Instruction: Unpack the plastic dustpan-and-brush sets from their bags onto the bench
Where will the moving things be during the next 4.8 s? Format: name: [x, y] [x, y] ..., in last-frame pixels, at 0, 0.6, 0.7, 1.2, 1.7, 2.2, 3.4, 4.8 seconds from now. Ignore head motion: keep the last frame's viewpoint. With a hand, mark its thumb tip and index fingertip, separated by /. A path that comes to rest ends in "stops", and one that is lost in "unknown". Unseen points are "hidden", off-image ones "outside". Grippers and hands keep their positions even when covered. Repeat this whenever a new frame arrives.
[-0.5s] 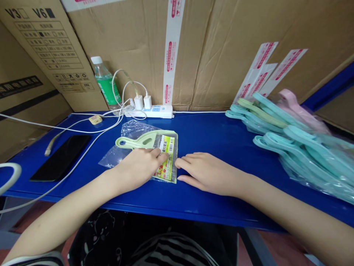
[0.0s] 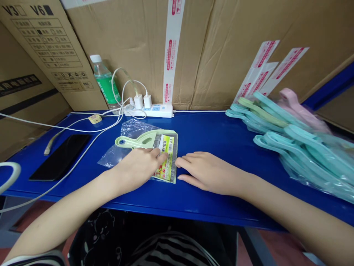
left hand: [152, 161]/[162, 157] [151, 162]/[162, 158] [151, 162]/[162, 158] [151, 162]/[162, 159] [150, 159]/[159, 151] [152, 153]/[158, 144] [158, 150]/[168, 142] [156, 145]/[162, 127]
right hand: [178, 177]/[182, 173] [178, 176]/[181, 172] [178, 176]/[181, 172] [177, 175]/[170, 169] [176, 179]/[164, 168] [177, 172]/[176, 164] [174, 157]/[173, 151] [174, 160]/[171, 150]

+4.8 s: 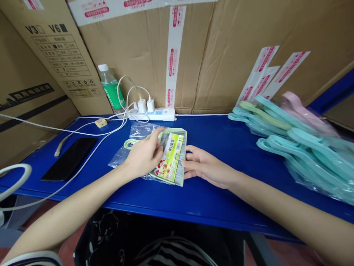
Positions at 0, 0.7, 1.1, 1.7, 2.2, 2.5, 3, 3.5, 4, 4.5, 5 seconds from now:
green dustpan-and-brush set in clear bag: [164, 153] [166, 147] [167, 145] [156, 145] [152, 145] [153, 146] [154, 153] [157, 154] [158, 152] [170, 152] [170, 152]
left hand: [159, 148]/[164, 131] [147, 131]/[150, 128] [146, 135]/[145, 130] [127, 131]/[130, 134] [129, 127]/[128, 125] [132, 132]/[132, 133] [145, 131]/[151, 126] [157, 141]/[160, 136] [149, 183]/[173, 177] [164, 182]/[174, 185] [168, 171]/[170, 171]
right hand: [177, 163]/[174, 153] [179, 157]/[177, 148] [181, 156]/[177, 146] [182, 154]/[181, 143] [192, 147]/[181, 144] [187, 149]/[177, 150] [186, 164]/[189, 170] [189, 172]/[189, 178] [186, 170]/[185, 178] [195, 175]/[190, 178] [187, 176]/[187, 175]

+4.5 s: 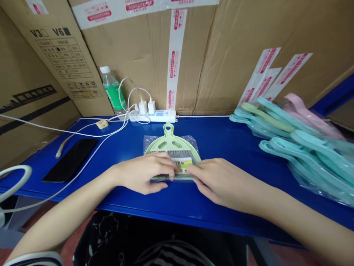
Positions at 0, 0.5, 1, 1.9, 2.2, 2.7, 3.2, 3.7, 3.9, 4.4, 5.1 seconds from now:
left hand: [165, 184]/[175, 187] [169, 172]/[171, 173] [153, 175]/[169, 173] [165, 165]/[166, 169] [172, 165]/[167, 169] [165, 168]/[167, 172] [167, 169]/[164, 173] [172, 171]/[164, 177] [162, 174]/[162, 181] [155, 177]/[158, 182] [151, 178]/[156, 184]
right hand: [196, 177]/[191, 180] [188, 178]/[188, 177] [182, 186]/[187, 180] [192, 172]/[182, 172] [187, 166]/[183, 172] [191, 166]/[184, 172] [187, 167]/[184, 176] [186, 167]/[183, 175] [192, 169]/[185, 175] [204, 176]/[195, 183] [214, 187]/[197, 191]

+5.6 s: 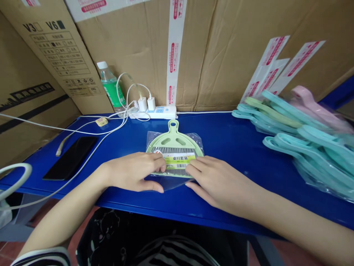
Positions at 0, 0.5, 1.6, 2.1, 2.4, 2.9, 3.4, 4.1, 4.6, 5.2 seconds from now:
green dustpan-and-brush set in clear bag: [175, 151] [175, 151] [176, 148] [176, 150] [175, 150] [175, 150] [179, 157] [185, 150] [176, 136] [178, 140]
left hand: [163, 191]/[163, 177] [160, 174]/[161, 178] [166, 160]/[170, 164] [155, 164]/[162, 168] [142, 162]/[151, 162] [137, 164]/[154, 165] [153, 184]/[158, 186] [191, 187]/[190, 189] [186, 160]/[188, 162] [193, 163]/[198, 163]
right hand: [186, 180]/[190, 180] [183, 178]/[186, 178] [184, 165]/[181, 168] [194, 165]/[191, 172] [207, 170]/[197, 174] [195, 182]/[197, 174] [213, 182]/[203, 167] [234, 201]/[221, 176] [218, 175]/[208, 157] [221, 174]/[208, 158]

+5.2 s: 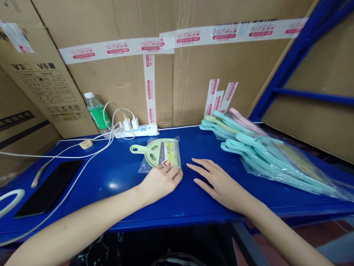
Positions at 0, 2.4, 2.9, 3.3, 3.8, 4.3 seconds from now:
pink dustpan-and-brush set in clear bag: [249, 126] hidden hidden [279, 122] [284, 149] [280, 149]
left hand: [173, 172]/[178, 172] [167, 172]/[168, 175] stops

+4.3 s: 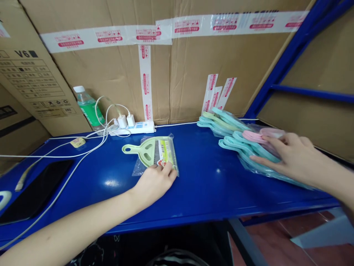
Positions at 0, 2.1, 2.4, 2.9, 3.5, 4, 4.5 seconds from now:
green dustpan-and-brush set in clear bag: [155, 154] [132, 156] [120, 156] [115, 153] [133, 150] stops
pink dustpan-and-brush set in clear bag: [277, 146] [238, 157] [199, 153] [191, 156] [191, 156] [193, 161] [197, 171]
stack of bagged teal dustpan sets: [263, 157] [222, 159] [185, 159] [174, 164] [174, 164] [174, 170] [175, 180]
stack of bagged teal and green dustpan sets: [226, 124] [226, 124] [226, 124] [226, 124] [225, 124] [206, 127] hidden
left hand: [164, 173]/[166, 175] [141, 172]/[145, 172] [124, 175]/[130, 176] [122, 167]/[119, 168] [166, 125]/[169, 133] [179, 145]/[182, 143] [179, 150]/[180, 153]
right hand: [246, 150]/[254, 142] [235, 154]/[224, 145] [201, 154]/[193, 143] [203, 138]/[197, 129] [229, 118]/[225, 118] [209, 122]/[204, 121] unknown

